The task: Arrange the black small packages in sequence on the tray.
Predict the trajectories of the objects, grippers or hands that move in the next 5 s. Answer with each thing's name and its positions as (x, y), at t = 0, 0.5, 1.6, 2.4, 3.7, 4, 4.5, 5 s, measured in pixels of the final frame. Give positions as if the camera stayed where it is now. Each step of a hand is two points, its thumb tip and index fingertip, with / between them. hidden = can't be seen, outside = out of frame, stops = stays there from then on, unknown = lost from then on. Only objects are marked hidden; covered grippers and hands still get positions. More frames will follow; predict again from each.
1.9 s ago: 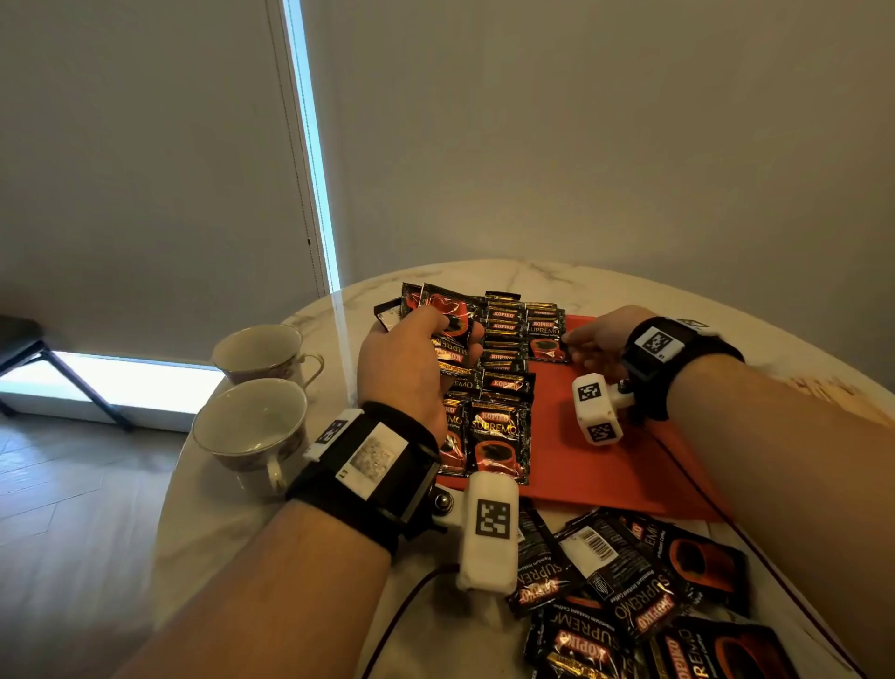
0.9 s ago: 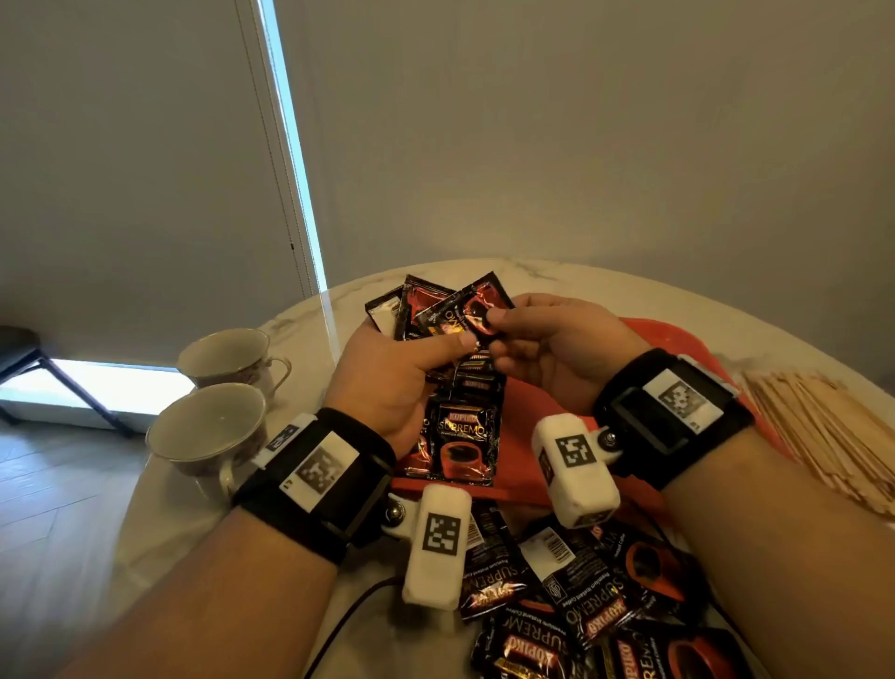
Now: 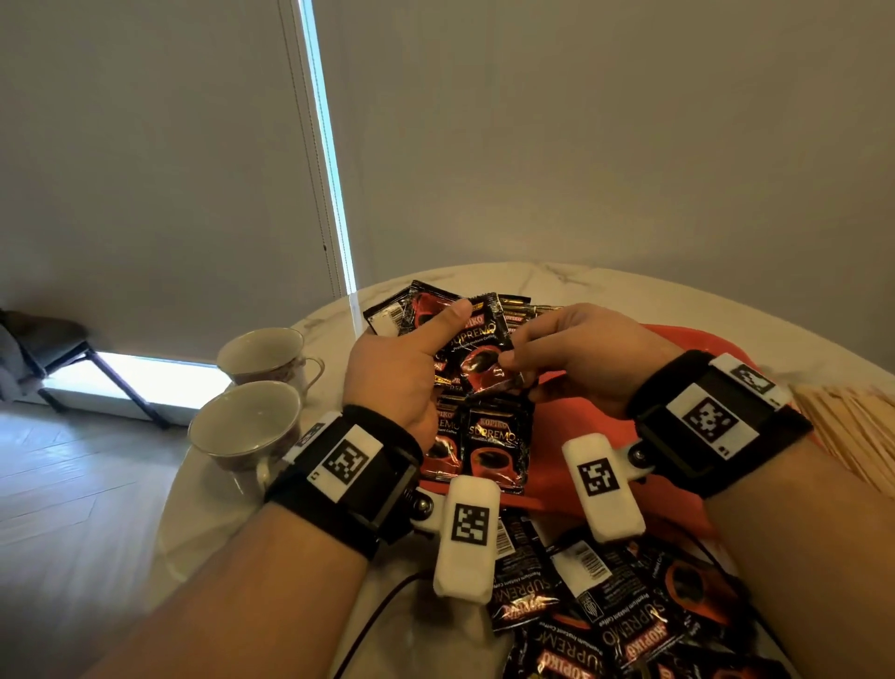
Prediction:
black coffee sachet: (481, 347) (589, 334) (557, 358) hidden hidden hidden hidden hidden
black coffee sachet: (431, 305) (430, 312) (427, 314) (481, 332) (569, 364) (560, 364) (559, 373) (559, 373)
black coffee sachet: (389, 316) (385, 318) (396, 322) (411, 313) (394, 325) (422, 313) (451, 315) (490, 320)
left hand: (476, 300)/(454, 314) (441, 331)/(448, 323) (450, 332)/(455, 321) (458, 290)/(462, 309) (445, 348)/(448, 324) (451, 339)/(443, 319) (465, 341)/(463, 325) (475, 346)/(480, 316)
right hand: (498, 366)/(510, 365) (600, 355)/(603, 354) (582, 357)/(586, 363) (506, 368)/(512, 356) (594, 370)/(597, 371) (585, 374)/(587, 376) (581, 361)/(580, 366) (557, 307)/(552, 331)

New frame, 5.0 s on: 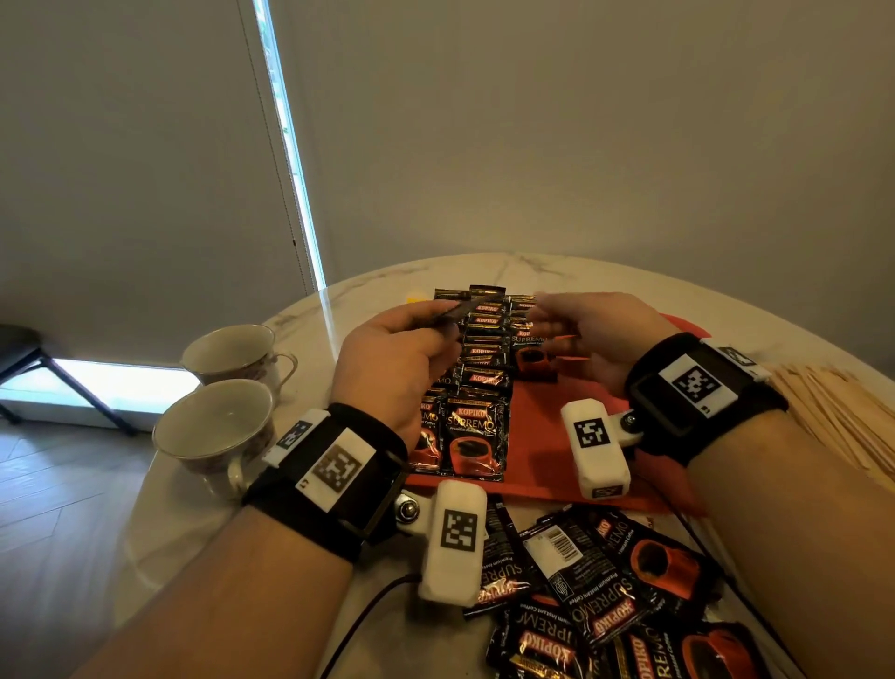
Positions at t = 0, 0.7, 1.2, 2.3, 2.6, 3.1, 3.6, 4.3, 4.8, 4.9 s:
black coffee sachet: (464, 309) (465, 315) (474, 330) (535, 360) stops
bunch of black coffee sachets: (590, 588) (590, 588) (590, 588) (590, 588) (590, 588) (590, 588) (590, 588) (562, 565) (533, 545) (532, 541)
left hand: (450, 336)/(454, 305) (436, 318)/(450, 292) (446, 328)/(453, 307) (435, 315)/(426, 298) (433, 314)/(425, 299) (432, 314)/(425, 298) (472, 309)/(470, 294) outside/(504, 551) outside/(522, 557) outside/(521, 552)
right hand: (531, 295)/(526, 319) (478, 335)/(499, 330) (491, 340)/(484, 327) (559, 365)/(565, 367) (561, 354)/(561, 359) (564, 339)/(562, 343) (491, 302)/(488, 309) outside/(569, 534) (625, 628)/(544, 558) (602, 598)/(536, 544)

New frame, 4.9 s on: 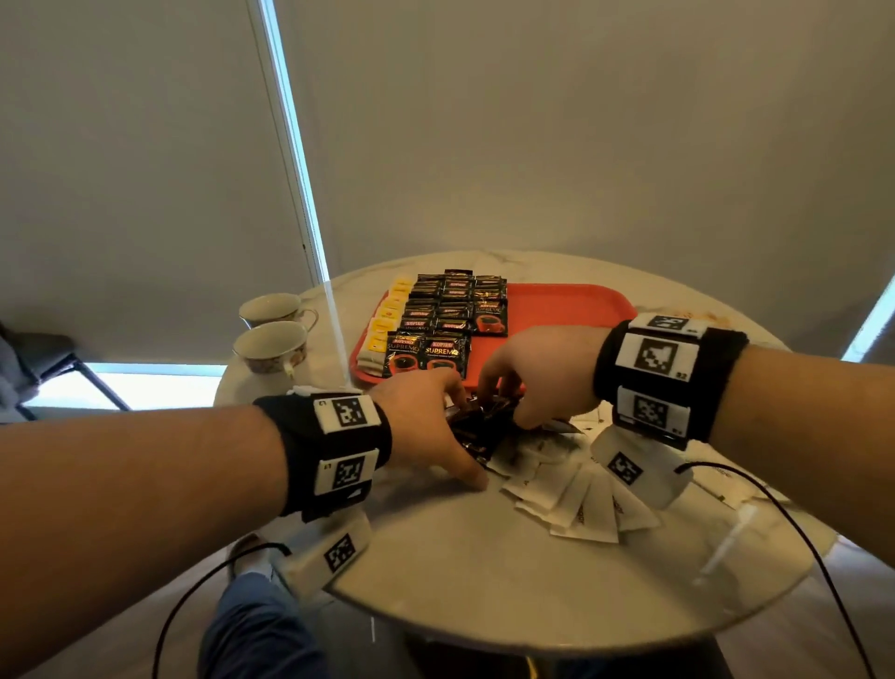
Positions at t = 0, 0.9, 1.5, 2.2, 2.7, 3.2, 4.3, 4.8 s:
bunch of black coffee sachets: (484, 424) (455, 351) (439, 361) (450, 322) (466, 277) (468, 285) (447, 292) (439, 284)
left hand: (489, 481)/(469, 408) (443, 345)/(438, 327) (430, 344)/(427, 340) (452, 454)/(440, 408) (451, 311)/(445, 290) (468, 270)/(479, 269) (463, 297)/(466, 283) (455, 288)/(459, 276)
right hand: (511, 417)/(477, 401) (464, 314)/(455, 319) (442, 375)/(434, 330) (463, 320)/(460, 295) (489, 274)/(489, 256) (476, 268)/(469, 278) (469, 265)/(478, 277) (481, 273)/(475, 269)

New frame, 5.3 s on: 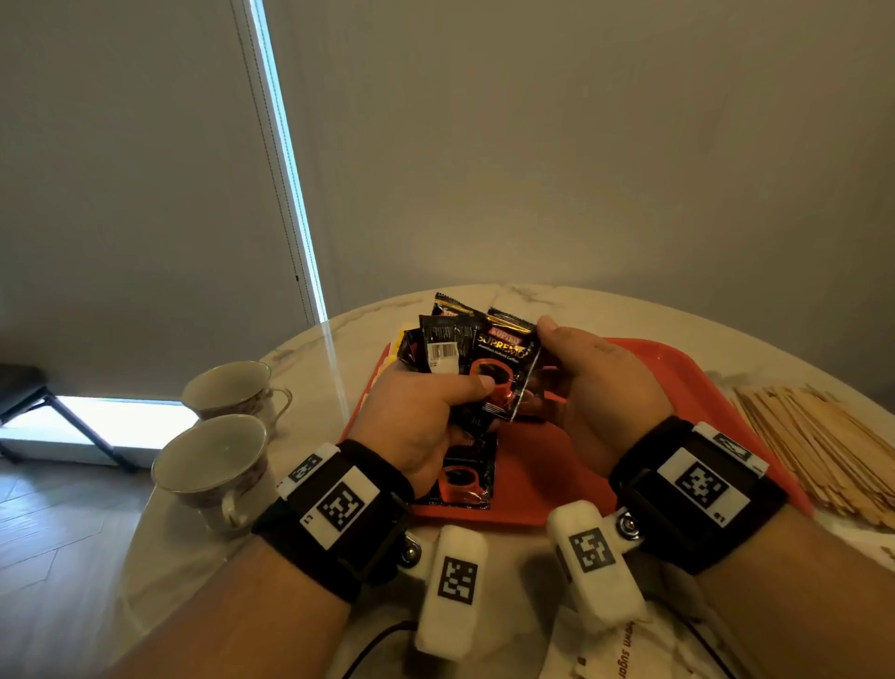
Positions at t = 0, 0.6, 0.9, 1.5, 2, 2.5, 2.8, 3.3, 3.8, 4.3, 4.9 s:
bunch of black coffee sachets: (445, 343) (432, 354) (426, 352) (421, 355) (430, 360) (437, 356) (439, 350) (425, 338) (418, 337) (408, 337) (415, 341)
black coffee sachet: (501, 364) (517, 332) (532, 391) (516, 403) (520, 421) (520, 421) (520, 421) (520, 421) (520, 421) hidden hidden
black coffee sachet: hidden hidden hidden hidden hidden (472, 346) (509, 361) (496, 368) (477, 360) (530, 410) (520, 430)
left hand: (488, 389)/(485, 355) (441, 338)/(451, 339) (433, 337)/(434, 335) (430, 342)/(432, 336) (448, 350)/(446, 343) (458, 342)/(470, 351) (469, 356)/(480, 364) (469, 372)/(456, 346) (457, 366)/(444, 345) (438, 360)/(426, 343) (443, 365)/(426, 347)
right hand: (535, 324)/(517, 345) (528, 349)/(525, 353) (555, 403)/(559, 404) (536, 418)/(545, 416) (541, 388)/(540, 392) (503, 368)/(505, 356) (528, 364)/(524, 349) (525, 351)/(527, 327) (532, 367)/(524, 372) (557, 423)/(558, 420) (548, 441)/(552, 442)

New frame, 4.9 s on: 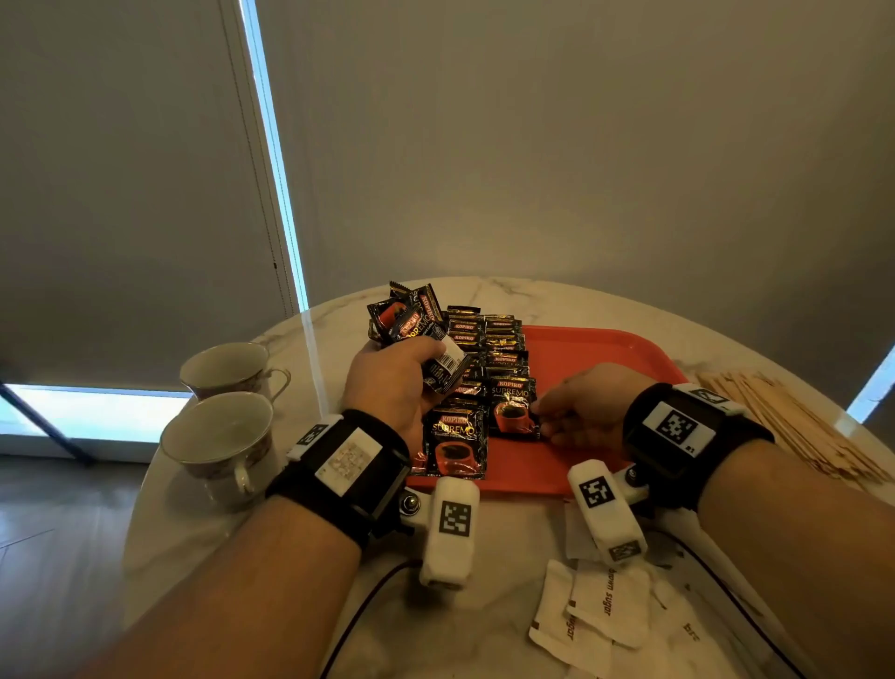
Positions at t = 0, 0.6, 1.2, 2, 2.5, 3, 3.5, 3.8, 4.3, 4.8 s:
bunch of black coffee sachets: (414, 325) (435, 333) (429, 336) (442, 320) (441, 329) (420, 325) (417, 323) (419, 325) (453, 332) (444, 337)
black coffee sachet: (446, 364) (467, 371) (521, 310) (504, 333) (520, 349) (521, 428) stops
black coffee sachet: hidden hidden (452, 360) (446, 343) (458, 362) (441, 354) (440, 354) (443, 358) (473, 371) (507, 352)
left hand: (441, 348)/(424, 331) (456, 353)/(446, 340) (440, 331)/(445, 335) (477, 361)/(475, 345) (458, 345)/(460, 342) (432, 341)/(434, 334) (430, 340)/(437, 335) (433, 343)/(435, 335) (471, 355)/(475, 356) (451, 327)/(459, 337)
right hand: (536, 419)/(540, 420) (531, 372)/(534, 380) (531, 332)/(542, 331) (489, 361)/(498, 321) (540, 339)/(545, 339) (542, 411)/(536, 405) (537, 387)/(538, 384) (539, 380)/(537, 374) (525, 347)/(523, 351) (522, 349)/(522, 347)

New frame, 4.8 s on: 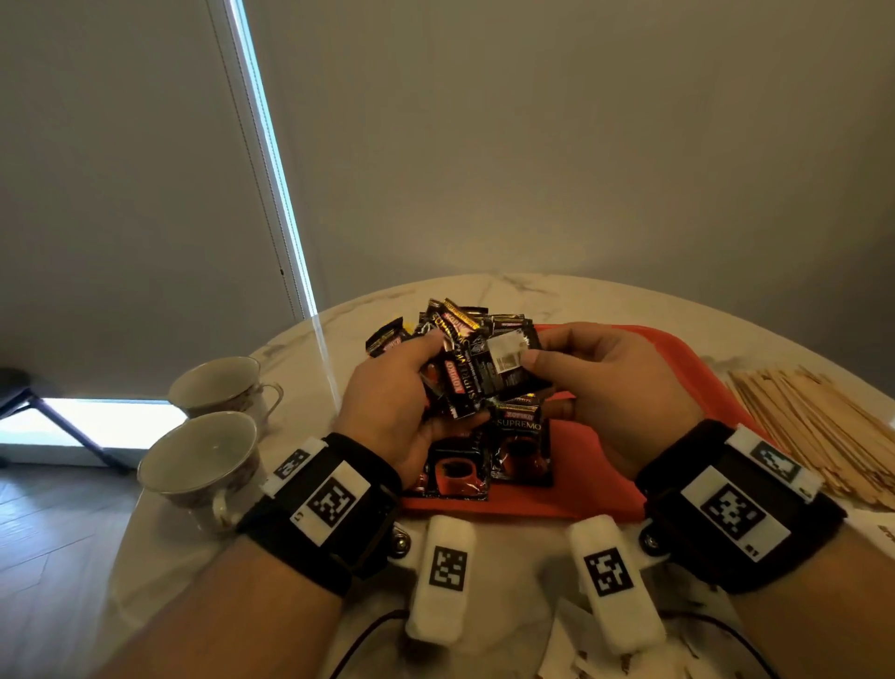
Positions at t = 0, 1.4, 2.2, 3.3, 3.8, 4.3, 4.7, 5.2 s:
bunch of black coffee sachets: (439, 344) (414, 331) (419, 333) (434, 340) (420, 336) (421, 336) (420, 335) (407, 325)
black coffee sachet: (506, 360) (531, 432) (520, 458) stops
left hand: (445, 334)/(456, 344) (430, 341)/(437, 339) (437, 344)/(444, 345) (454, 352)/(456, 353) (440, 344)/(442, 345) (441, 345)/(443, 345) (445, 350)/(445, 350) (427, 312)/(435, 326)
right hand: (524, 354)/(524, 352) (557, 407)/(549, 398) (545, 405)/(543, 393) (540, 363)/(538, 366) (555, 317)/(558, 317) (546, 293)/(549, 309) (544, 281)/(544, 296) (484, 332)/(486, 323)

